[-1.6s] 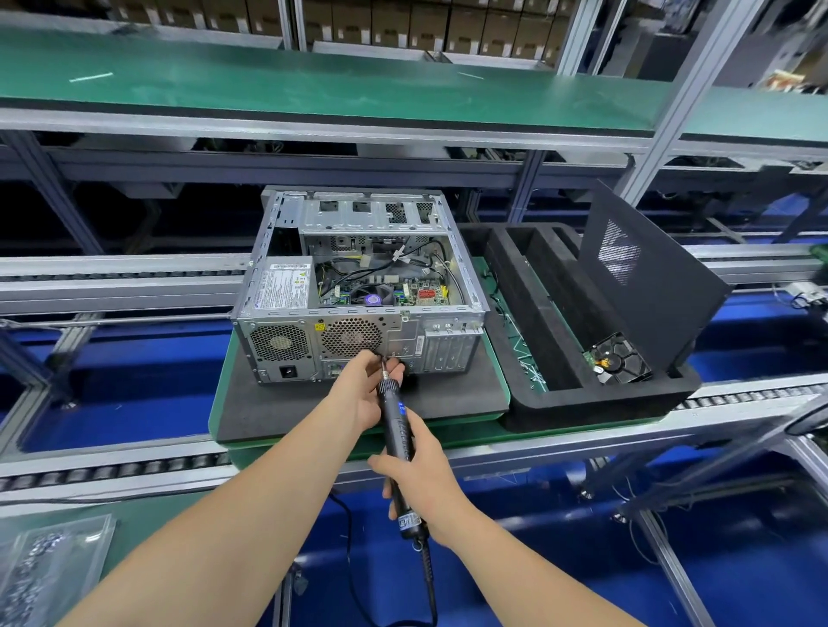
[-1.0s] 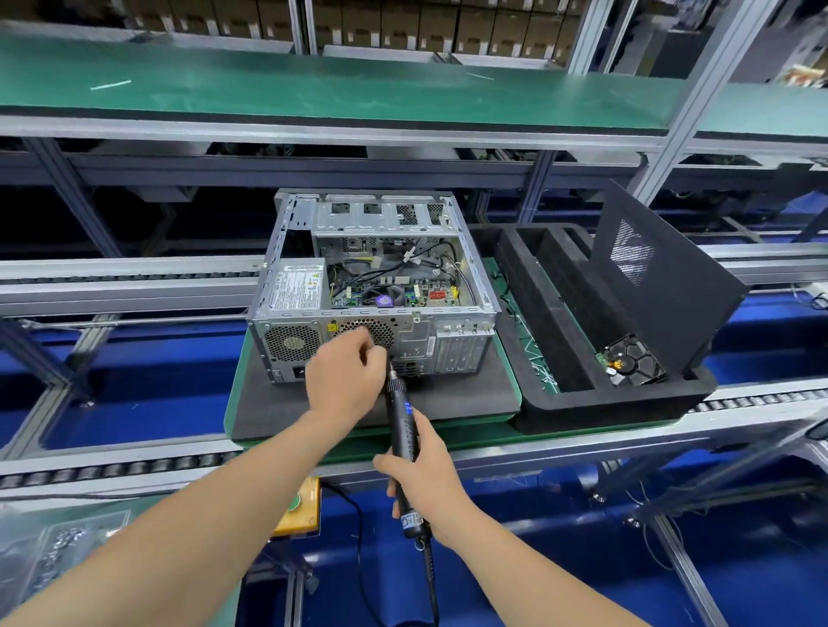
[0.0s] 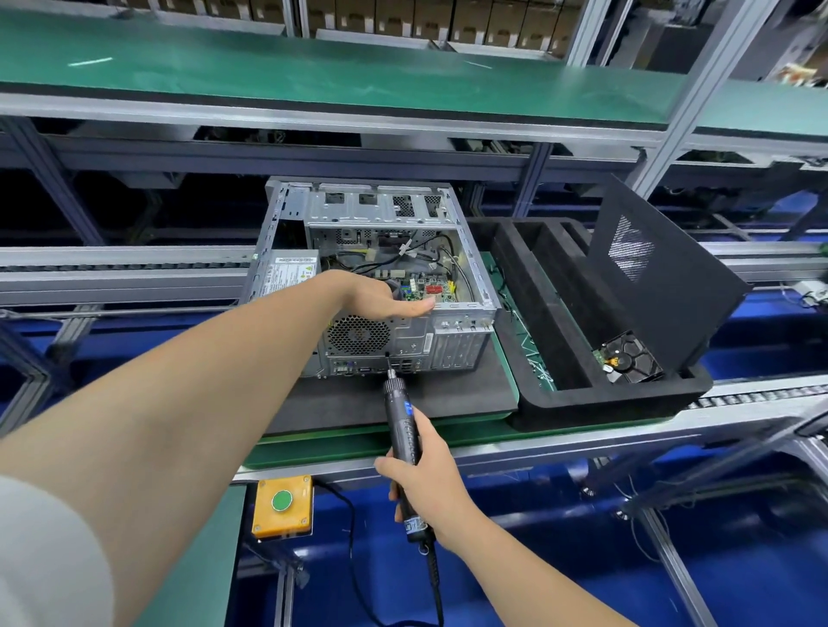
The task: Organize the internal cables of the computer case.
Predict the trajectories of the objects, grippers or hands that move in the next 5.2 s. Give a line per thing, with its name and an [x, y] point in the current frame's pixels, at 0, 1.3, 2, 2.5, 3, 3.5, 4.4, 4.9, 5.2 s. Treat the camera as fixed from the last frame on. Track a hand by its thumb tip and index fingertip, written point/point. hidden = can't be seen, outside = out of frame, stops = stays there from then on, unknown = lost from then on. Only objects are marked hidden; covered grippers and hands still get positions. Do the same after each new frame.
black corded electric screwdriver: [405, 452] [400, 452] [398, 448] [409, 454] [490, 453] [587, 349] [587, 344] [584, 331] [588, 313]
left hand: [437, 307]/[381, 302] [434, 307]/[383, 308] [435, 308]/[385, 306] [429, 276]/[408, 291] [402, 291]/[390, 307] [546, 319]/[556, 322] [524, 355]/[536, 354] [553, 267]/[553, 270] [549, 232]/[550, 241]
right hand: [377, 465]/[397, 404] [369, 461]/[391, 405] [367, 452]/[393, 398] [379, 463]/[404, 408] [469, 451]/[484, 418] [577, 336]/[585, 323] [581, 335]/[583, 320] [576, 325]/[573, 300] [576, 308]/[572, 275]

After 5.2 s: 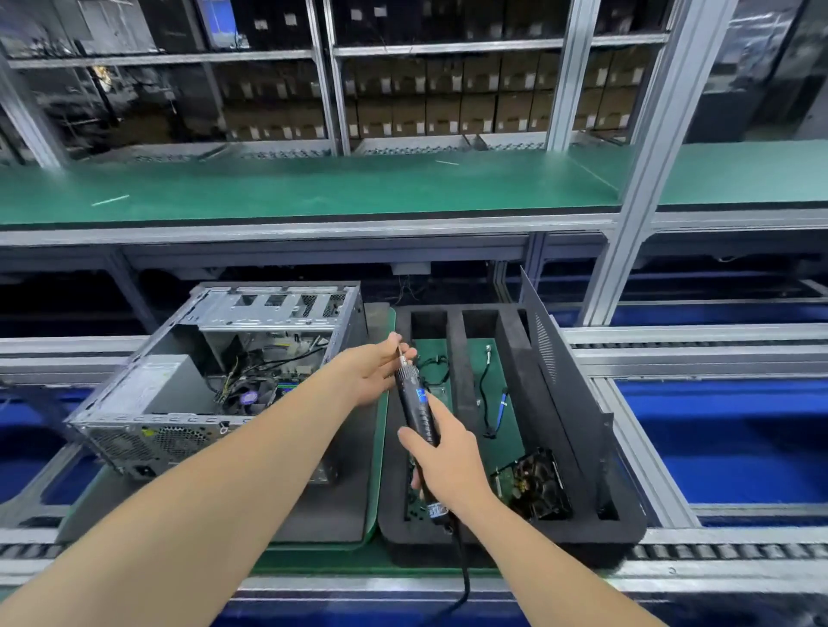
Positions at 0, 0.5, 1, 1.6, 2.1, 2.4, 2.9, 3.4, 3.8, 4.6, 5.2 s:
black corded electric screwdriver: [422, 433] [330, 436] [172, 458] [126, 491] [141, 499] [147, 509] [112, 608] [99, 608] [97, 597] [109, 588] [106, 585]
left hand: [400, 338]/[408, 346] [309, 333]/[315, 335] [188, 345]/[195, 355] [161, 378]/[168, 383] [176, 391]/[181, 394] [169, 398]/[177, 405] [187, 394]/[195, 416] [204, 407]/[171, 439] [211, 411]/[169, 430] [211, 412]/[167, 433] [210, 412]/[160, 436]
right hand: [401, 429]/[412, 388] [305, 429]/[312, 384] [144, 456]/[174, 401] [96, 483]/[126, 444] [117, 494]/[135, 452] [99, 509]/[151, 461] outside/[127, 553] outside/[105, 559] [58, 619]/[100, 551] [70, 603]/[119, 542] [61, 597]/[118, 535]

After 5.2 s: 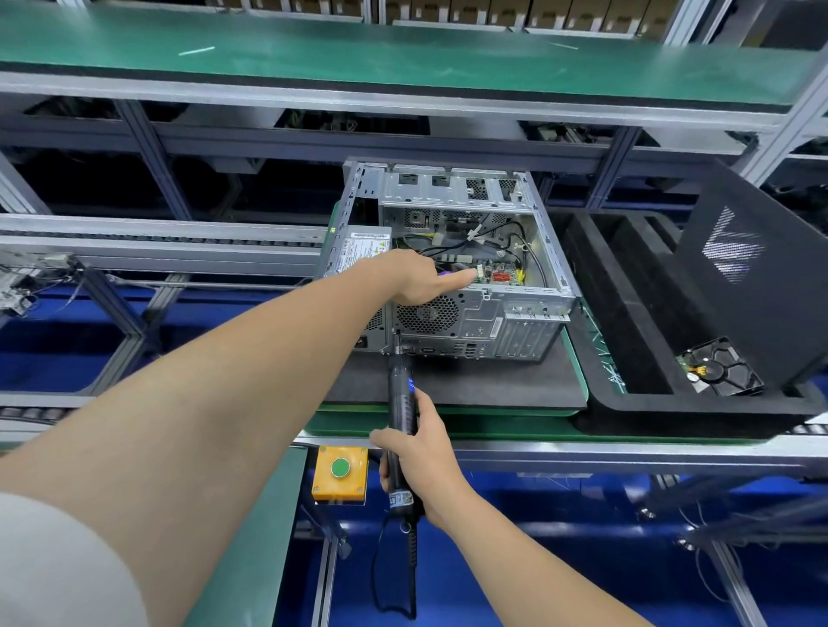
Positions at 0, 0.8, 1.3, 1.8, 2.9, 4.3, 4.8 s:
black corded electric screwdriver: [402, 430] [401, 431] [402, 430] [409, 445] [431, 441] [418, 432] [423, 435]
left hand: [478, 279]/[409, 304] [476, 276]/[408, 304] [475, 278]/[408, 304] [471, 272]/[411, 296] [395, 334]/[413, 342] [400, 350]/[407, 344] [409, 352]/[421, 356]
right hand: [371, 438]/[392, 391] [371, 434]/[393, 389] [368, 432]/[395, 389] [378, 449]/[399, 403] [402, 453]/[417, 402] [414, 416]/[403, 470] [425, 435]/[404, 457]

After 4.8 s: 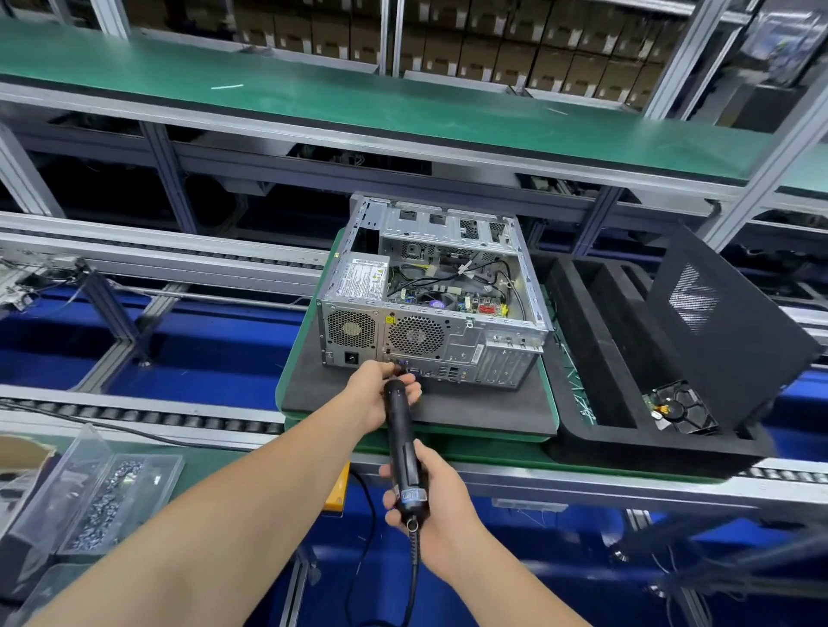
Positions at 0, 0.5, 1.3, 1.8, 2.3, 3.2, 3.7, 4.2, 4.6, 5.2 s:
black corded electric screwdriver: [404, 446] [407, 443] [412, 444] [406, 438] [394, 446] [389, 440] [389, 444] [386, 442] [382, 439] [385, 445]
left hand: [397, 371]/[407, 376] [386, 376]/[390, 372] [397, 370]/[405, 367] [397, 364]/[406, 365] [386, 375]/[401, 367] stops
right hand: [405, 446]/[384, 465] [402, 438]/[396, 480] [409, 436]/[403, 487] [399, 434]/[397, 485] [397, 448]/[391, 495] [395, 443]/[372, 493] [396, 447]/[373, 495] [388, 443]/[368, 479] [382, 440]/[371, 468] [385, 447]/[374, 473]

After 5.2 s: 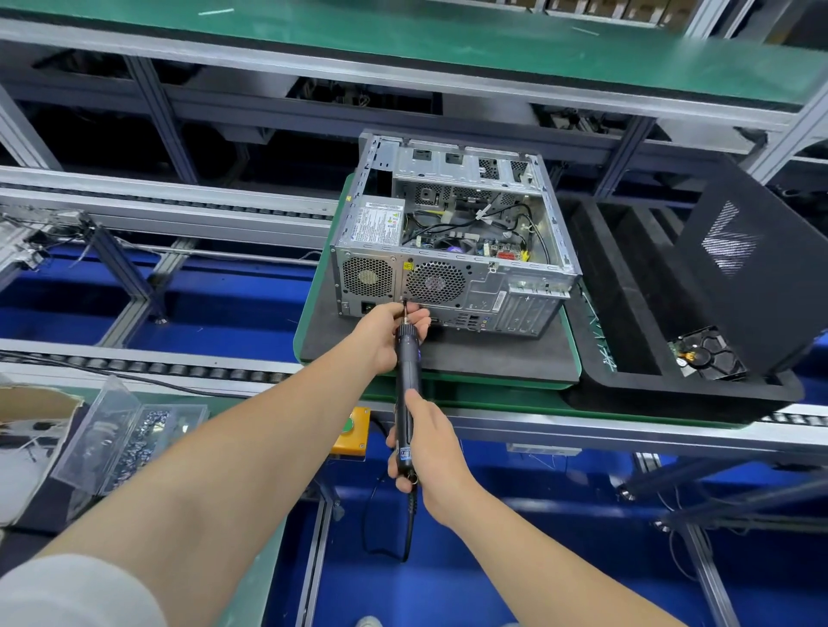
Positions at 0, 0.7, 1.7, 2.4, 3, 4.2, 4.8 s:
left hand: [409, 309]/[418, 312] [389, 310]/[398, 312] [406, 319]/[416, 322] [411, 309]/[424, 311] [447, 234]/[399, 262] [435, 227]/[408, 254] [368, 311]/[376, 315]
right hand: [408, 394]/[397, 420] [393, 413]/[406, 437] [395, 416]/[410, 438] [415, 379]/[407, 404] [414, 395]/[405, 421] [407, 385]/[399, 412] [407, 382]/[398, 408]

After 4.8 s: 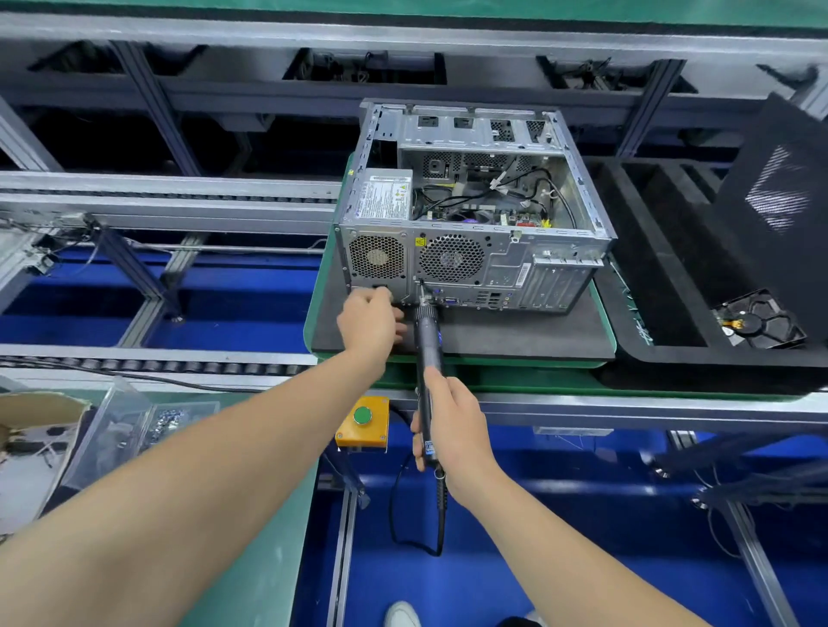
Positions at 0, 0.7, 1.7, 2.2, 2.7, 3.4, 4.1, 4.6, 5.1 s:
black corded electric screwdriver: [428, 375] [429, 377] [415, 379] [421, 380] [423, 374] [423, 374] [419, 372] [388, 393] [244, 460]
left hand: [379, 295]/[388, 298] [426, 288]/[433, 292] [420, 288]/[425, 289] [390, 262]/[400, 294] [450, 197]/[415, 230] [443, 192]/[419, 223] [448, 197]/[419, 229] [357, 232]/[354, 222] [251, 438]/[255, 446]
right hand: [426, 369]/[418, 397] [427, 371]/[418, 397] [416, 370]/[400, 397] [402, 378]/[407, 381] [407, 372]/[404, 387] [404, 369]/[407, 386] [396, 364]/[400, 384] [394, 387]/[383, 418] [241, 464]/[244, 468]

